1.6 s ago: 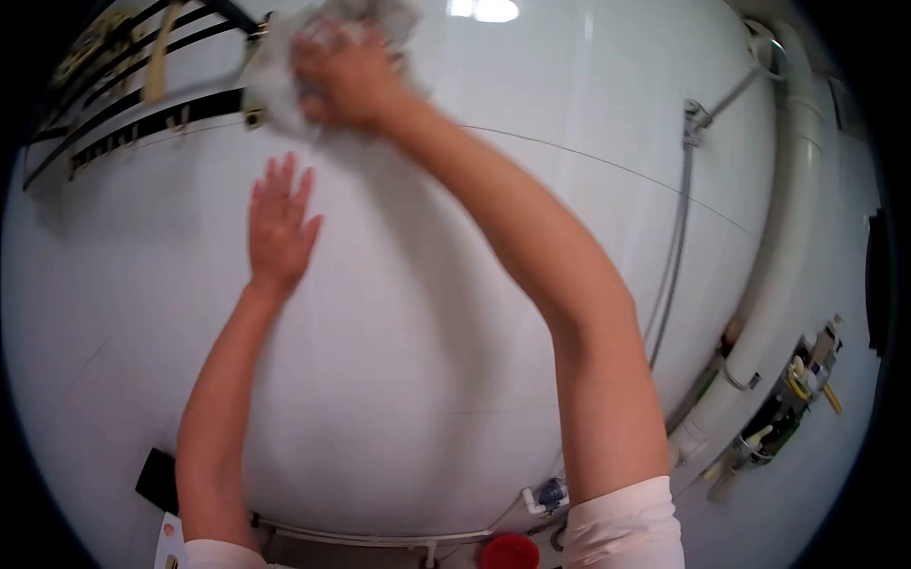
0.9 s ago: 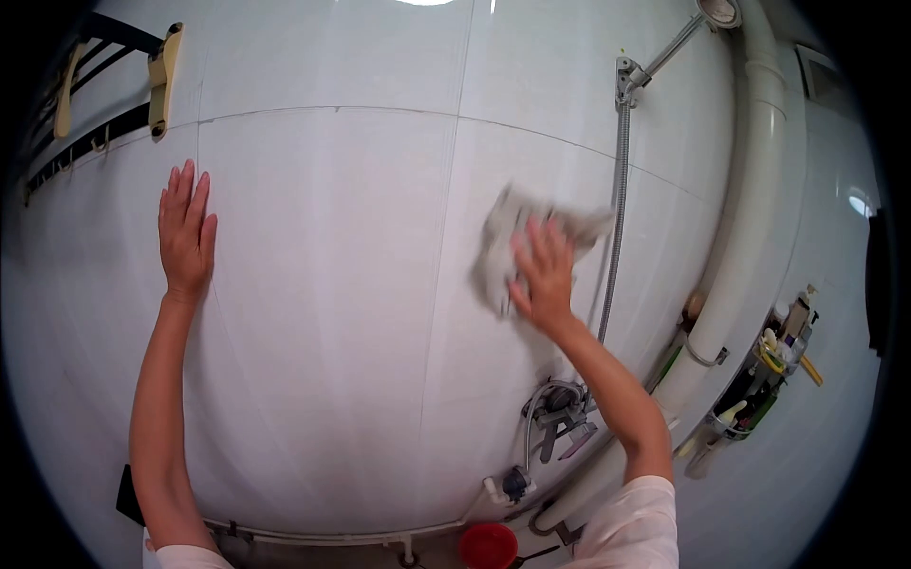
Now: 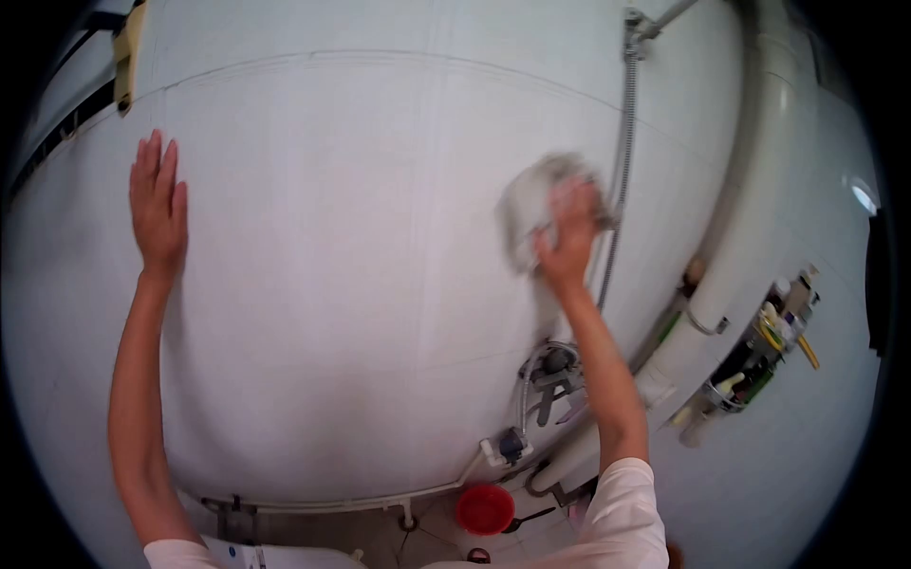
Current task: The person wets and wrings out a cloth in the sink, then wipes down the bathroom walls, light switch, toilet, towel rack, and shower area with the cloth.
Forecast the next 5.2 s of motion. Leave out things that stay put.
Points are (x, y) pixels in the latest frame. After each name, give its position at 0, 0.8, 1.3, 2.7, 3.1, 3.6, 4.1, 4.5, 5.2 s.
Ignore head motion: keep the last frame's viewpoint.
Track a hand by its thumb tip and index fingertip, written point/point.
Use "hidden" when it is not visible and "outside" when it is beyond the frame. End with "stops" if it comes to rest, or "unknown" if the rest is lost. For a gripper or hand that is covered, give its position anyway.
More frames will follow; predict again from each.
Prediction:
grey cleaning cloth: (549, 211) (305, 69) (245, 142) (126, 210) (72, 239) (216, 343) (241, 341) (162, 159) (416, 146)
left hand: (176, 179)/(176, 139) (201, 290)/(187, 245) (254, 175)/(221, 132) (151, 220)/(123, 187) (94, 235)/(73, 230) (244, 352)/(219, 338) (272, 336)/(242, 318) (213, 168)/(204, 142) (423, 180)/(443, 141)
right hand: (532, 234)/(544, 197) (283, 123)/(266, 69) (360, 126)/(317, 92) (561, 110)/(553, 73) (556, 117)/(553, 80) (582, 123)/(585, 95) (561, 113)/(550, 77) (566, 110)/(551, 74) (573, 120)/(563, 83)

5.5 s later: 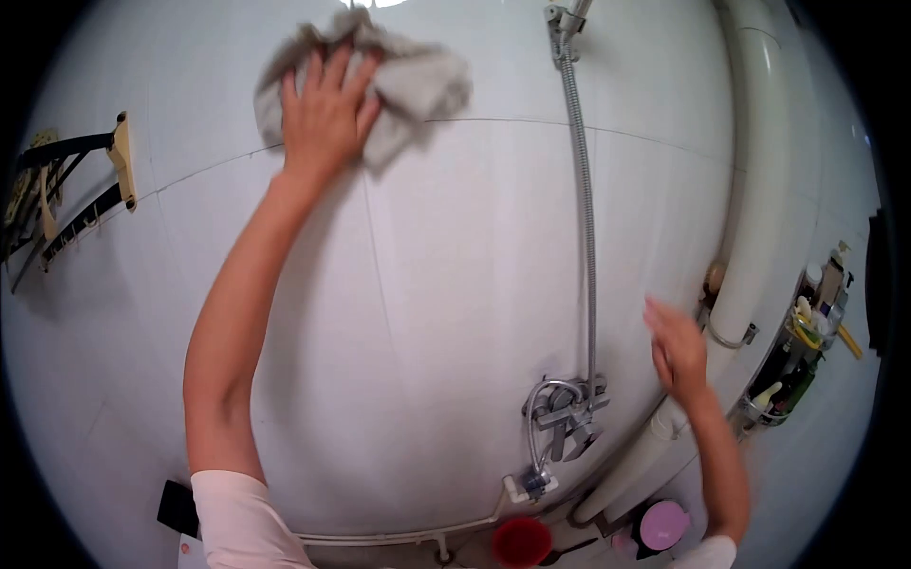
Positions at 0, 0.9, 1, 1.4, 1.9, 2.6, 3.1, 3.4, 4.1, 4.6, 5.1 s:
grey cleaning cloth: (362, 91) (495, 90) (526, 155) (433, 349) (467, 409) (417, 424) (358, 470) (332, 427) (416, 479) (472, 372) (491, 444)
left hand: (376, 106)/(381, 64) (526, 93)/(523, 58) (542, 187)/(551, 154) (412, 362)/(416, 337) (475, 415)/(478, 405) (444, 425)/(427, 412) (365, 468)/(345, 466) (364, 440)/(344, 425) (424, 494)/(436, 485) (352, 552)/(358, 544) outside
right hand: (658, 339)/(648, 314) (662, 475)/(660, 463) (659, 477)/(657, 464) (662, 479)/(659, 469) (625, 484)/(616, 475) (573, 512)/(563, 505) (538, 527)/(528, 522) (484, 511)/(471, 504) (424, 504)/(425, 479) (457, 390)/(460, 367) (483, 450)/(497, 434)

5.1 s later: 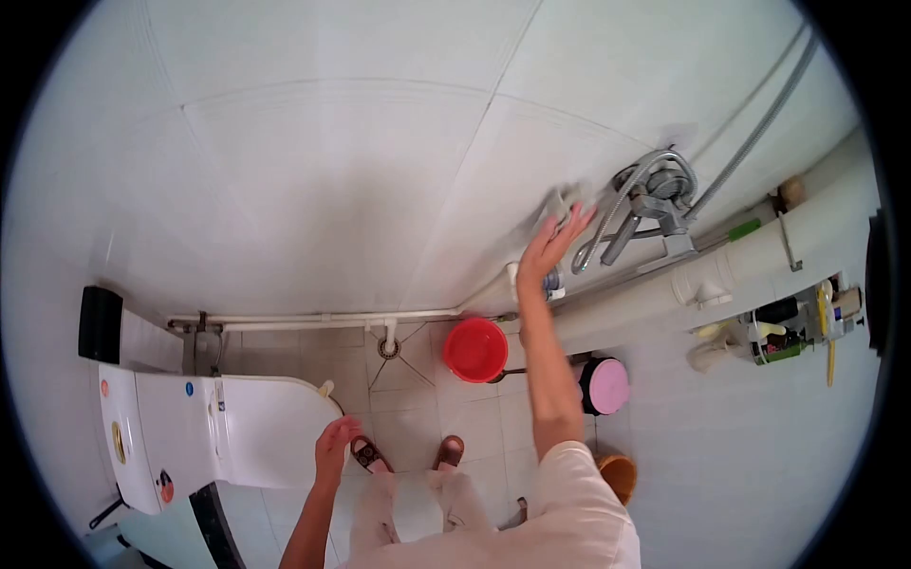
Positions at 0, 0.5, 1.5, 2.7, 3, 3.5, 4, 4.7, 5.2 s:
grey cleaning cloth: (561, 211) (444, 260) (403, 276) (460, 271) (388, 309) (421, 282) (468, 285) (471, 282) (505, 306)
left hand: (343, 426)/(351, 418) (364, 419)/(368, 413) (364, 374)/(361, 366) (325, 377)/(320, 366) (328, 382)/(319, 372) (331, 404)/(326, 393) stops
right hand: (548, 216)/(574, 200) (449, 275)/(433, 261) (405, 269)/(396, 270) (447, 276)/(445, 273) (394, 315)/(383, 312) (419, 287)/(409, 286) (467, 291)/(463, 285) (458, 290)/(469, 281) (498, 316)/(504, 305)

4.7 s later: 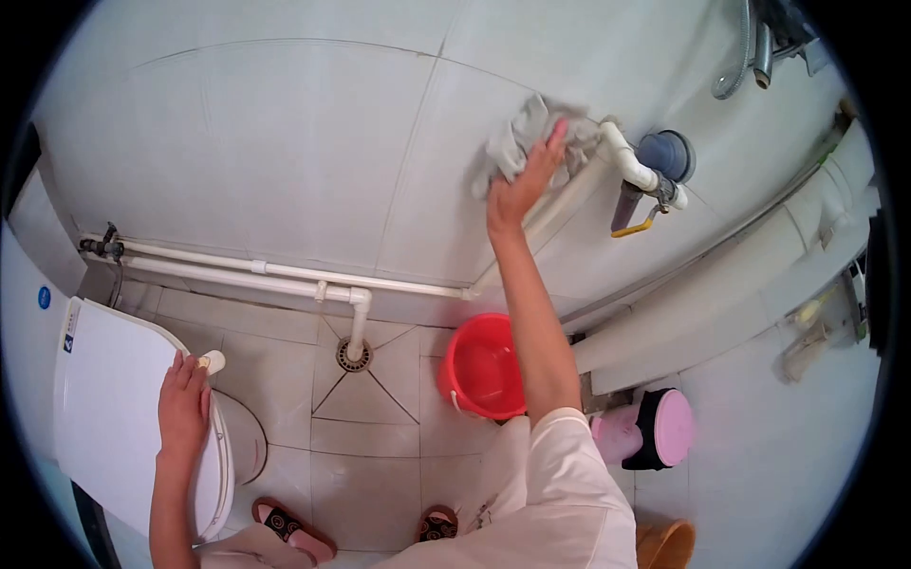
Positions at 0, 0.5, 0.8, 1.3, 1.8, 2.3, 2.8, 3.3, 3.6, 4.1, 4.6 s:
grey cleaning cloth: (535, 145) (579, 241) (579, 216) (551, 234) (524, 234) (456, 180) (314, 179) outside (244, 86) (237, 111) (166, 159)
left hand: (202, 392)/(201, 368) (205, 393)/(201, 367) (208, 397)/(202, 366) (212, 394)/(203, 363) (222, 393)/(206, 365) (221, 396)/(204, 372) (213, 396)/(199, 380) (214, 398)/(200, 384) (214, 396)/(200, 383) stops
right hand: (503, 171)/(532, 136) (561, 266)/(579, 234) (566, 216)/(587, 194) (530, 243)/(541, 228) (524, 248)/(526, 235) (476, 190)/(460, 174) (315, 204)/(295, 188) outside (243, 107)/(222, 95) (261, 120)/(229, 110) (174, 179)/(160, 167)

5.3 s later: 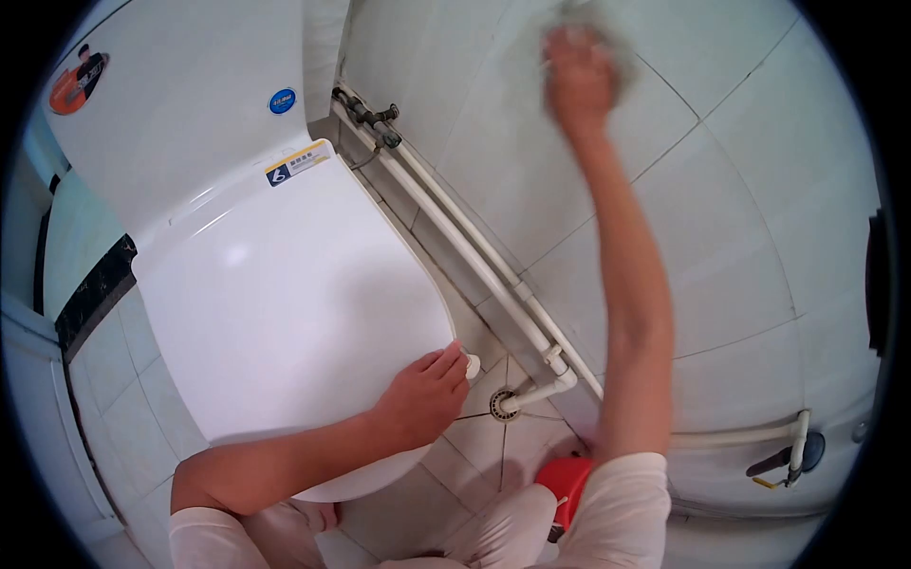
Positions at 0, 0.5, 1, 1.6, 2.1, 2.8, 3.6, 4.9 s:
grey cleaning cloth: (575, 60) (584, 68) (459, 184) (739, 138) (627, 204) hidden hidden hidden
left hand: (451, 396)/(458, 376) (450, 398)/(458, 380) (450, 393)/(453, 382) (456, 388)/(462, 380) (459, 400)/(469, 383) (486, 510)/(492, 468) unknown
right hand: (550, 69)/(553, 47) (566, 72)/(560, 49) (458, 197)/(453, 182) (692, 141)/(698, 103) (629, 232)/(623, 216) unknown

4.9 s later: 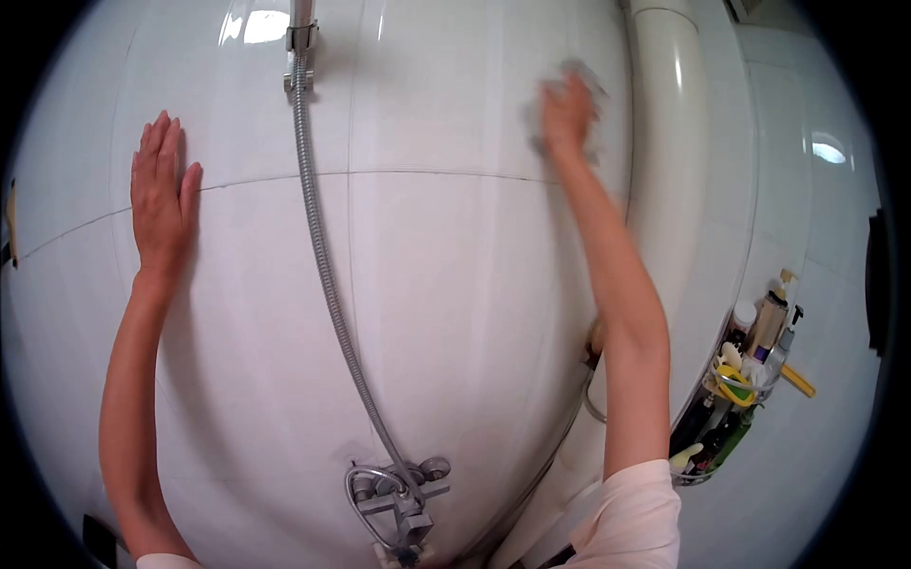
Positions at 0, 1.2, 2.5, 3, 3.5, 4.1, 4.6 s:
grey cleaning cloth: (569, 108) (535, 7) (468, 313) (517, 297) (494, 458) (534, 424) (451, 486)
left hand: (189, 164)/(178, 121) (191, 162)/(180, 117) (172, 218)/(158, 176) (381, 560)/(379, 542) outside/(425, 558) outside outside
right hand: (540, 86)/(564, 75) outside (439, 351)/(440, 324) (485, 324)/(494, 293) (475, 470)/(474, 457) (515, 430)/(535, 423) (443, 491)/(446, 488)

